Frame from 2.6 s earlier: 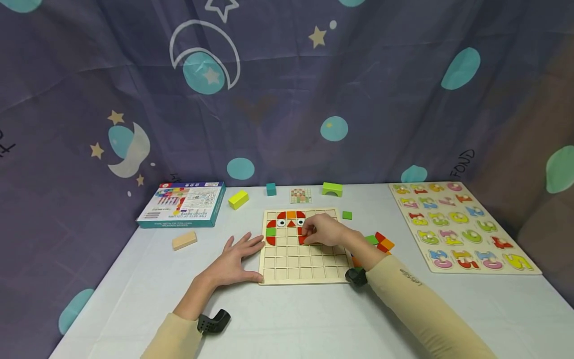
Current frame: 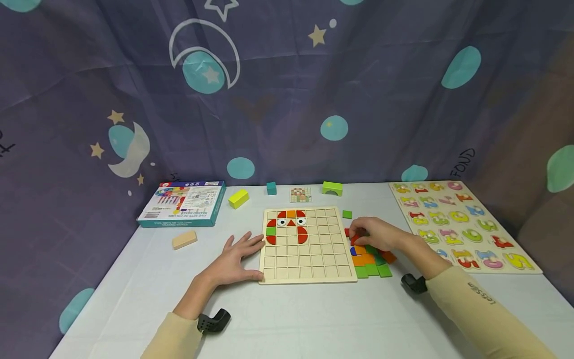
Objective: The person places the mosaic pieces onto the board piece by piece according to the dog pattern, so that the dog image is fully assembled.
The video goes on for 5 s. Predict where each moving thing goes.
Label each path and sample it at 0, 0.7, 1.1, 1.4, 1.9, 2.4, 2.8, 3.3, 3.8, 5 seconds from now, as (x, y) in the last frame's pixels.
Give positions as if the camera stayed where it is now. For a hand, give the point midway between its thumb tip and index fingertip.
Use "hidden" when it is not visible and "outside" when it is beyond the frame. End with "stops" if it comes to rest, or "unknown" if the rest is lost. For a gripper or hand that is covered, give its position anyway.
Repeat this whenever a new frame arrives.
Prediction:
red quarter-circle tile: (353, 240) (337, 231) (314, 229) (298, 228) (284, 230) stops
right hand: (361, 242) (344, 231) (321, 227) (306, 227) (291, 229) (288, 231) (290, 231) (307, 227) (332, 227) (354, 234)

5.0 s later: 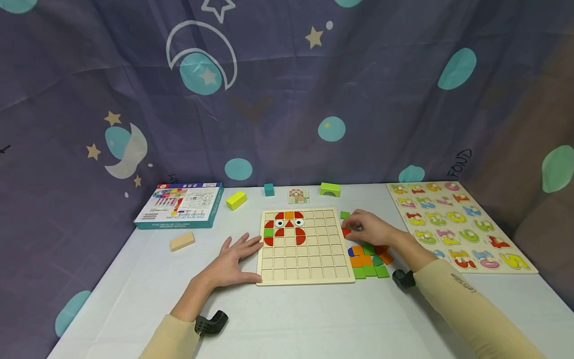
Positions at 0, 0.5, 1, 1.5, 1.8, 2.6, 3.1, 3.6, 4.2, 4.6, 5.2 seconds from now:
red quarter-circle tile: (346, 232) (348, 232) (345, 227) (331, 228) (318, 230) (291, 237) (283, 239) stops
right hand: (351, 234) (354, 234) (351, 228) (337, 229) (325, 230) (298, 238) (291, 238) (288, 239) (287, 243) (296, 234) (332, 223)

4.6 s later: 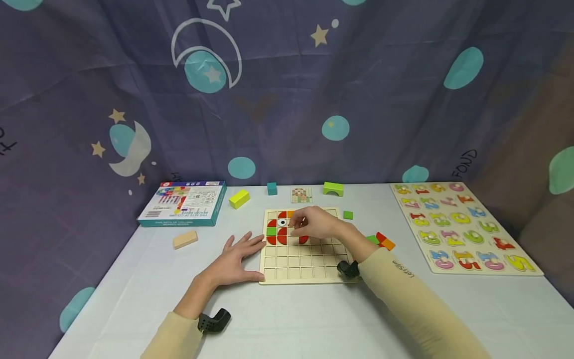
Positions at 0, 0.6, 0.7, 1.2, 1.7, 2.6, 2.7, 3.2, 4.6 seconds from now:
red quarter-circle tile: (380, 236) (380, 236) (380, 236) (380, 236) (380, 236) (380, 235) (381, 234) (370, 229) (359, 231)
right hand: (299, 234) (336, 223) (343, 223) (372, 227) (386, 235) (386, 236) (385, 235) (375, 228) (366, 231)

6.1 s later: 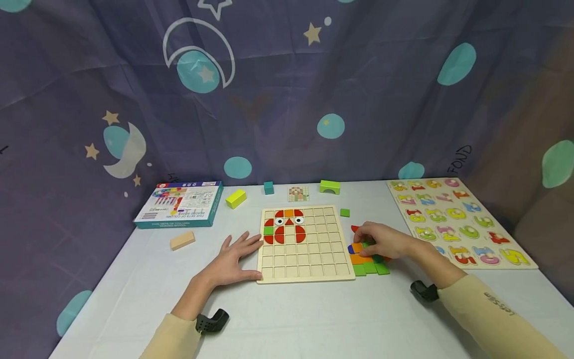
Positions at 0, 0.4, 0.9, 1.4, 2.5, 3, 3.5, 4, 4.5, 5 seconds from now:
orange square tile: (358, 247) (358, 248) (344, 238) (317, 232) (290, 238) stops
right hand: (365, 251) (367, 247) (351, 236) (325, 230) (298, 236) (298, 238) (323, 229) (355, 230) (375, 235) (375, 239)

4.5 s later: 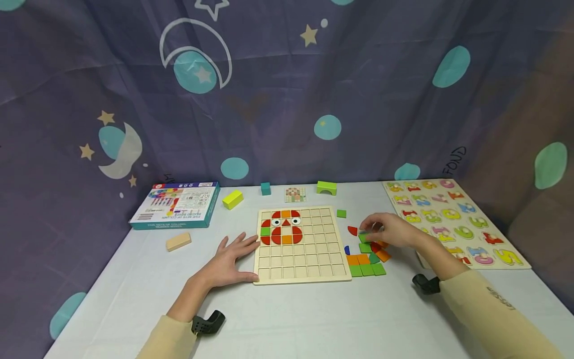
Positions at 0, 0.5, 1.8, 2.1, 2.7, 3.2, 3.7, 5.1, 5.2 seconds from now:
green square tile: (364, 237) (365, 238) (362, 234) (348, 232) (308, 234) (287, 247) stops
right hand: (371, 236) (371, 240) (369, 232) (355, 229) (316, 232) (295, 245) (294, 248) (365, 244) (367, 245)

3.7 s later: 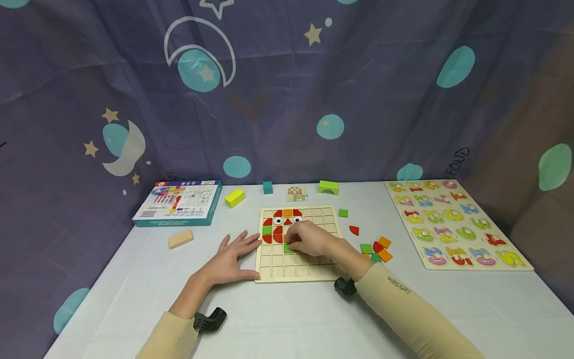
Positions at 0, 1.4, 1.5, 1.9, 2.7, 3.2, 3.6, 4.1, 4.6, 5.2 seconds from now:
green square tile: (367, 248) (367, 248) (367, 248) (367, 247) (362, 242) (335, 243) (307, 246) (289, 256) stops
right hand: (296, 247) (366, 244) (369, 245) (372, 250) (369, 240) (341, 239) (315, 244) (296, 254) (297, 258) (323, 246)

